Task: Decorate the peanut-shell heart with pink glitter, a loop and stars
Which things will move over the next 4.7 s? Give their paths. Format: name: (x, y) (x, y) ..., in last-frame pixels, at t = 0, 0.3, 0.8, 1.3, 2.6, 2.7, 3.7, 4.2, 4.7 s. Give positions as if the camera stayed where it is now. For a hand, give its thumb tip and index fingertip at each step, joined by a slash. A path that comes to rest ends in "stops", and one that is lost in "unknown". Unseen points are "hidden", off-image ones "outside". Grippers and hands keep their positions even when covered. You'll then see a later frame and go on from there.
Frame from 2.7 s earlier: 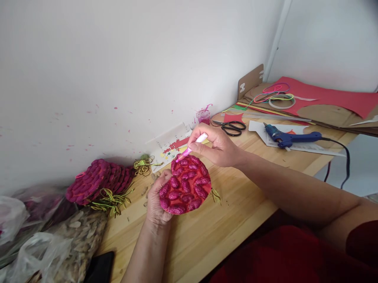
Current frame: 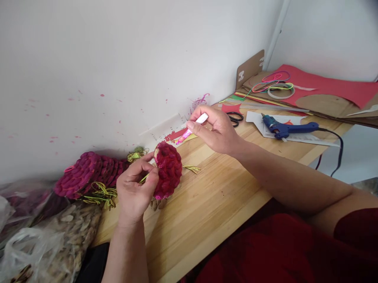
pink peanut-shell heart with yellow loop: (167, 171) (180, 174) (186, 176) stops
white and pink glitter brush pen: (192, 129) (192, 129) (196, 134) (194, 140) (195, 136) (195, 136) (194, 136) (195, 132) (196, 131)
left hand: (156, 170)/(156, 176) (175, 172)/(173, 179) (179, 173)/(178, 182) stops
right hand: (185, 124)/(195, 128) (185, 124)/(195, 128) (189, 134)/(195, 135) (187, 144)/(192, 146) (189, 139)/(194, 140) (189, 139)/(194, 140) (191, 134)/(195, 132) stops

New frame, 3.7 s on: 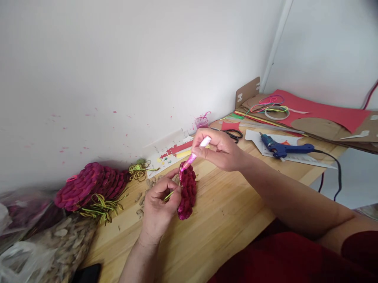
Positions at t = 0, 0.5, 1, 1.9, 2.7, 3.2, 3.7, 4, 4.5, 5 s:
right hand: (193, 152)/(197, 151) (192, 150)/(197, 149) (192, 150)/(197, 150) (191, 148)/(196, 148) stops

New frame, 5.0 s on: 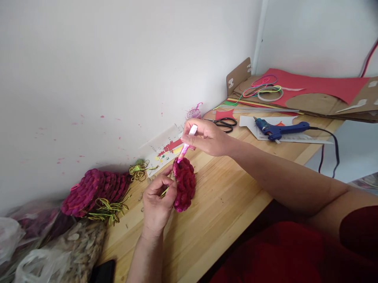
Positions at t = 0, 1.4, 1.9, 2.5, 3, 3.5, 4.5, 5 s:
pink peanut-shell heart with yellow loop: (184, 185) (181, 191) (182, 191) (179, 181) (177, 179) (179, 177) (170, 169) (169, 168)
white and pink glitter brush pen: (187, 144) (184, 145) (183, 149) (182, 150) (176, 165) (177, 162) (190, 126) (198, 118)
left hand: (174, 182)/(174, 191) (168, 184)/(163, 191) (169, 183)/(164, 190) (170, 176)/(167, 181) (169, 173)/(171, 180) (171, 173)/(173, 179) (153, 173)/(154, 176) (155, 171)/(153, 177)
right hand: (177, 143)/(188, 139) (176, 147)/(182, 146) (176, 150)/(184, 150) (177, 149)/(183, 150) (174, 164)/(178, 165) (174, 160)/(179, 161) (184, 118)/(197, 120) (198, 106)/(205, 115)

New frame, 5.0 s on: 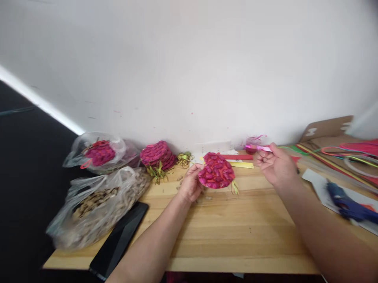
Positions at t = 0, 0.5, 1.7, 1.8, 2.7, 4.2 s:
pink peanut-shell heart with yellow loop: (216, 171) (213, 174) (225, 206) (227, 211) (243, 210) (238, 207)
blue hot glue gun: (351, 208) (351, 208) (351, 208) (351, 208) (351, 208) outside
left hand: (206, 167)/(200, 170) (206, 170)/(200, 171) (221, 188)/(215, 187) (225, 192)/(218, 192) (235, 198)/(231, 199) (231, 199)/(227, 193)

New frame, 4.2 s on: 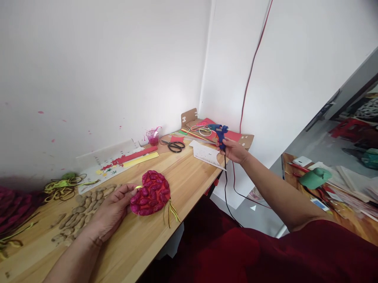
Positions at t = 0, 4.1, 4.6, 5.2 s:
pink peanut-shell heart with pink loop: (11, 206) (11, 206) outside outside
blue hot glue gun: (220, 133) hidden hidden (198, 156)

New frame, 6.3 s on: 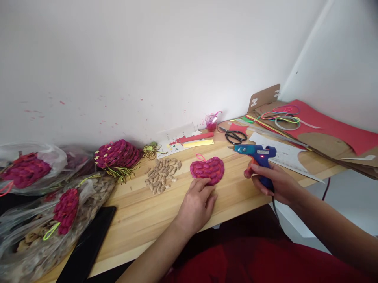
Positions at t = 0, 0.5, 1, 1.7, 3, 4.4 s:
pink peanut-shell heart with pink loop: (207, 170) (212, 177) (211, 180) stops
blue hot glue gun: (260, 157) (221, 139) (211, 137) (216, 136) (215, 138) (212, 148)
left hand: (213, 195)/(218, 189) (211, 182)/(211, 187) (173, 149)/(175, 150) (177, 144)/(180, 144) (203, 151)/(201, 155) (204, 167)/(203, 169)
right hand: (250, 164)/(251, 170) (212, 143)/(212, 148) (204, 140)/(206, 147) (209, 141)/(211, 147) (205, 146)/(207, 145) (200, 162)/(202, 155)

